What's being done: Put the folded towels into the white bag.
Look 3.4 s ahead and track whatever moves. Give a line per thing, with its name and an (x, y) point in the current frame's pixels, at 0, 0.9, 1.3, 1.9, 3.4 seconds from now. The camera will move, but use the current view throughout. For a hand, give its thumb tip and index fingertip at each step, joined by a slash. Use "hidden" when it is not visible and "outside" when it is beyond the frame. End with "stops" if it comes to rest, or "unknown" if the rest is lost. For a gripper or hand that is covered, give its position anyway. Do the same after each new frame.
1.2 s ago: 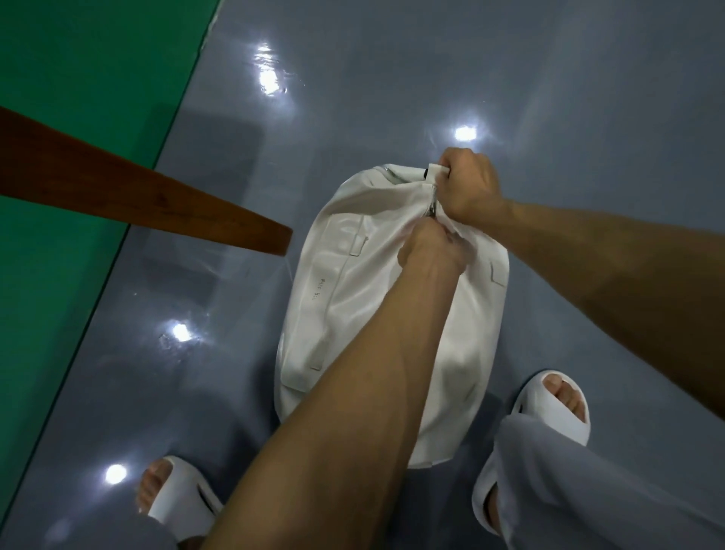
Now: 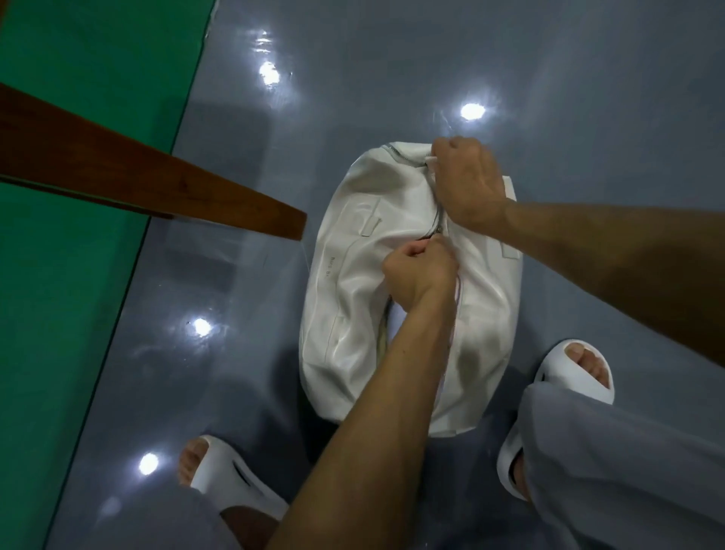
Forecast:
white zippered bag: (410, 289) (403, 291) (404, 287) (406, 290) (413, 389)
left hand: (439, 241)/(445, 247) (435, 290)/(437, 298) (415, 324)/(419, 323) (421, 348)/(423, 362) (315, 446)/(288, 431)
right hand: (444, 162)/(442, 156) (463, 254)/(434, 248) (432, 316)/(407, 306) (442, 316)/(404, 304) (293, 433)/(319, 348)

